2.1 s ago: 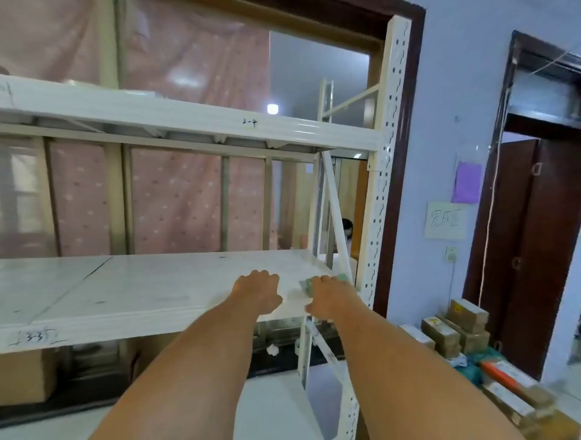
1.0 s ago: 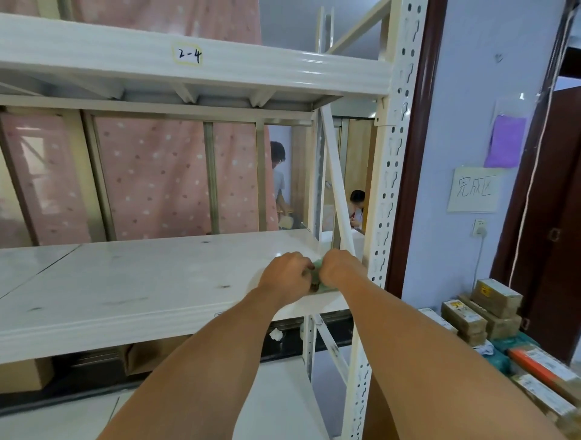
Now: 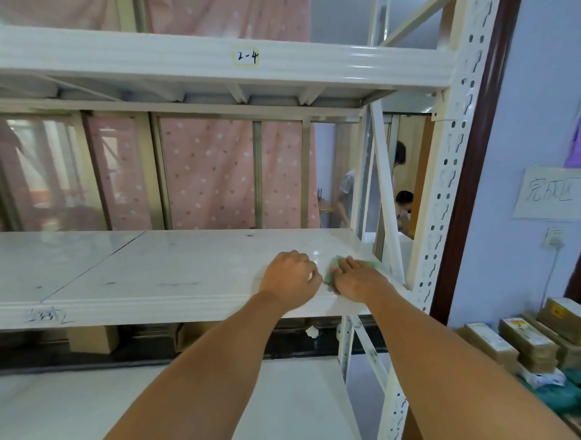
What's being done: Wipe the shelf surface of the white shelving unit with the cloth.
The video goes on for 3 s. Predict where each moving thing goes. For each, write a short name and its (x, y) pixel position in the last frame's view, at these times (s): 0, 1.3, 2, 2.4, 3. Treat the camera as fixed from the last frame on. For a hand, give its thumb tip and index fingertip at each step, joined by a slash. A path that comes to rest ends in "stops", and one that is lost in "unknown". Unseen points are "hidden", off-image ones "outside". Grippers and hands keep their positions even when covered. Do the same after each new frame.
green cloth: (349, 270) (134, 277) (12, 277) outside outside
left hand: (313, 268)/(309, 277) (31, 282)/(48, 277) outside outside outside
right hand: (333, 274)/(340, 260) (118, 276)/(139, 260) outside/(19, 261) outside outside

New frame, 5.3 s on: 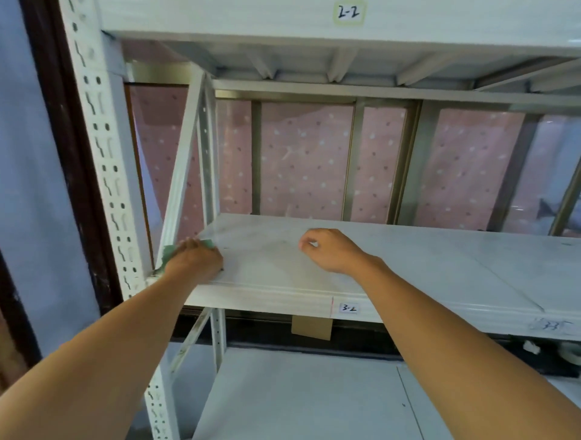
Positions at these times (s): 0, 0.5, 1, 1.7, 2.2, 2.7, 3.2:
green cloth: (182, 252) (207, 246) (219, 238) (238, 234) (344, 240) (432, 251) (488, 251)
left hand: (211, 255)/(197, 248) (204, 248)/(201, 237) (224, 231)/(212, 237) (255, 241)/(258, 231) (371, 245)/(366, 234) (469, 252)/(445, 245) (528, 253)/(502, 246)
right hand: (301, 244)/(297, 248) (331, 239)/(333, 251) (327, 231)/(327, 242) (375, 227)/(370, 247) (501, 241)/(491, 253) outside outside

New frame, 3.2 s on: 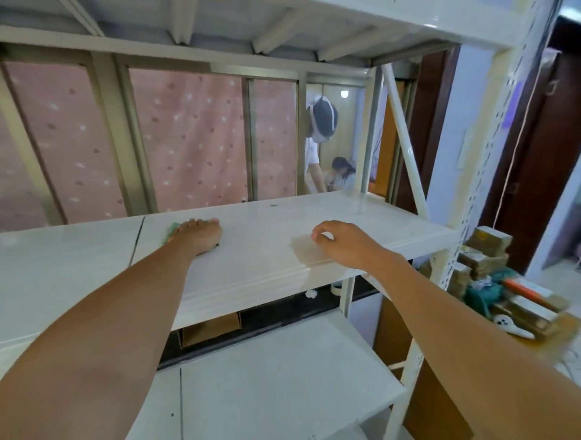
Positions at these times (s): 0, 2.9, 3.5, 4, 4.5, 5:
green cloth: (177, 232) (389, 202) (373, 197) (366, 192) (349, 196) (343, 195)
left hand: (211, 226)/(204, 222) (377, 188)/(377, 189) (334, 201)/(338, 206) (332, 205)/(333, 213) (333, 206)/(328, 214) (331, 207)/(328, 217)
right hand: (316, 233)/(312, 235) (398, 191)/(386, 188) (385, 199)/(381, 194) (372, 186)/(371, 181) (354, 187)/(355, 188) (343, 182)/(342, 189)

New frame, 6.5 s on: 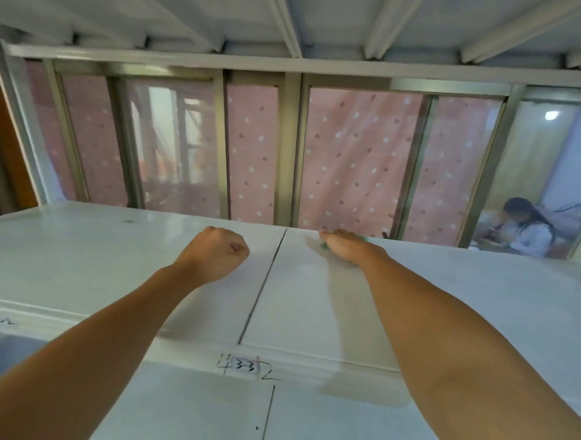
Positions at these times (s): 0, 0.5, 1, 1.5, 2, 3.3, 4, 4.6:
green cloth: (343, 241) (277, 238) (275, 228) (226, 220) (171, 214) outside outside (26, 191)
left hand: (235, 250)/(237, 258) (166, 253)/(167, 266) (156, 243)/(161, 254) (154, 238)/(158, 248) (48, 235)/(55, 242) outside outside outside
right hand: (321, 228)/(333, 231) (258, 218)/(277, 226) (236, 228)/(259, 221) (183, 220)/(210, 215) (127, 214)/(159, 210) outside outside (31, 187)/(42, 180)

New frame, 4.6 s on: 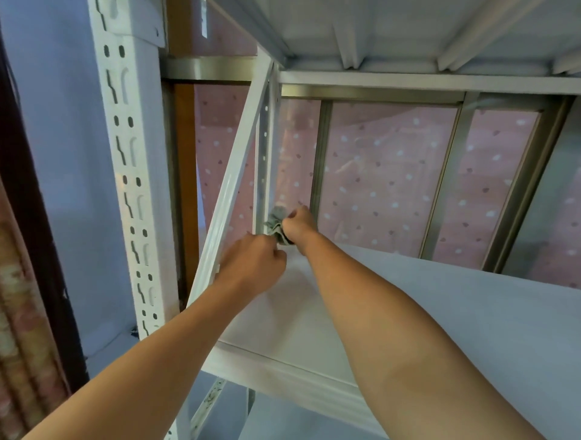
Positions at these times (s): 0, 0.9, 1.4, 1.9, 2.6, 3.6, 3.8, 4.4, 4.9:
green cloth: (277, 228) (286, 246) (284, 242) (280, 252) (283, 237) (236, 311) (232, 322) (251, 297) (194, 328)
left hand: (275, 246)/(273, 256) (252, 249)/(251, 261) (249, 247)/(247, 262) (244, 247)/(250, 254) (262, 247)/(264, 258) (211, 297)/(207, 301) (206, 308)/(200, 321) (228, 282)/(223, 296) (192, 310)/(176, 326)
right hand: (287, 224)/(288, 215) (291, 236)/(276, 241) (298, 233)/(288, 232) (259, 247)/(264, 237) (284, 240)/(282, 238) (228, 323)/(224, 301) (227, 337)/(224, 317) (251, 303)/(245, 283) (211, 327)/(210, 326)

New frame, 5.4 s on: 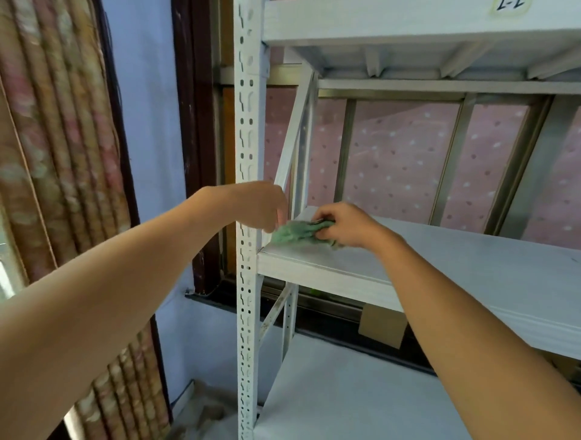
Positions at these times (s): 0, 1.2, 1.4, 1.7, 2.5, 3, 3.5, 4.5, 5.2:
green cloth: (301, 233) (317, 253) (323, 249) (334, 238) (357, 212) (379, 230) (399, 270) (418, 246) (422, 224)
left hand: (271, 220)/(287, 220) (312, 255)/(314, 240) (315, 252)/(315, 239) (325, 238)/(317, 240) (354, 213)/(349, 214) (373, 234)/(367, 236) (390, 272)/(381, 272) (412, 246)/(404, 247) (417, 226)/(410, 224)
right hand: (317, 236)/(310, 227) (317, 257)/(311, 242) (322, 252)/(316, 238) (335, 238)/(328, 228) (367, 211)/(359, 208) (385, 233)/(375, 227) (416, 274)/(398, 263) (436, 247)/(420, 241) (430, 224)/(419, 221)

